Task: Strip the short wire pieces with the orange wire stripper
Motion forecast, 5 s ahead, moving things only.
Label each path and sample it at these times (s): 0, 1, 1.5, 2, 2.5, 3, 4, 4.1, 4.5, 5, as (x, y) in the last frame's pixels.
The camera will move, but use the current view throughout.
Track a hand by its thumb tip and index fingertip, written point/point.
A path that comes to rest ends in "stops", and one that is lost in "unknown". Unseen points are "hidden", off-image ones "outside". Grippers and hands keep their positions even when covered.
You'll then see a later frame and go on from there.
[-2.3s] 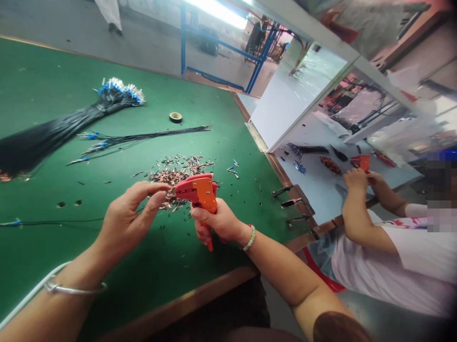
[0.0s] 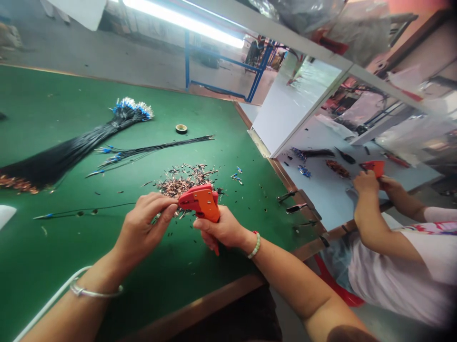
orange wire stripper: (206, 206) (191, 265) (197, 258) stops
thin black wire with blue tip: (106, 207) (96, 221) (118, 228) (122, 227) (116, 227) (115, 229) (112, 228) (112, 227) (114, 226) (116, 230)
left hand: (174, 208)/(178, 206) (175, 206)/(177, 207) (191, 225)/(200, 220) (190, 223)/(195, 218) (193, 225)/(200, 218) (193, 223)/(199, 219) (191, 221)/(197, 216) (189, 218)/(194, 215) (192, 220)/(196, 217) (193, 220)/(197, 217)
right hand: (192, 224)/(202, 230) (195, 251)/(195, 231) (206, 209)/(208, 224) (201, 209)/(201, 212) (200, 214)/(204, 225) (200, 212)/(206, 225) (227, 186)/(228, 200) (241, 176)/(241, 191) (197, 215)/(205, 223) (222, 190)/(219, 197)

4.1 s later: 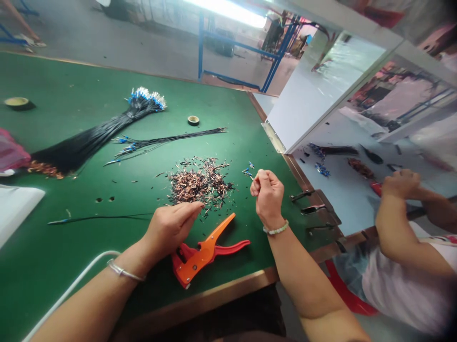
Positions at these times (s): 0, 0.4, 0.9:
right hand: (255, 172)/(253, 188) (208, 210)/(214, 218) (234, 186)/(230, 192)

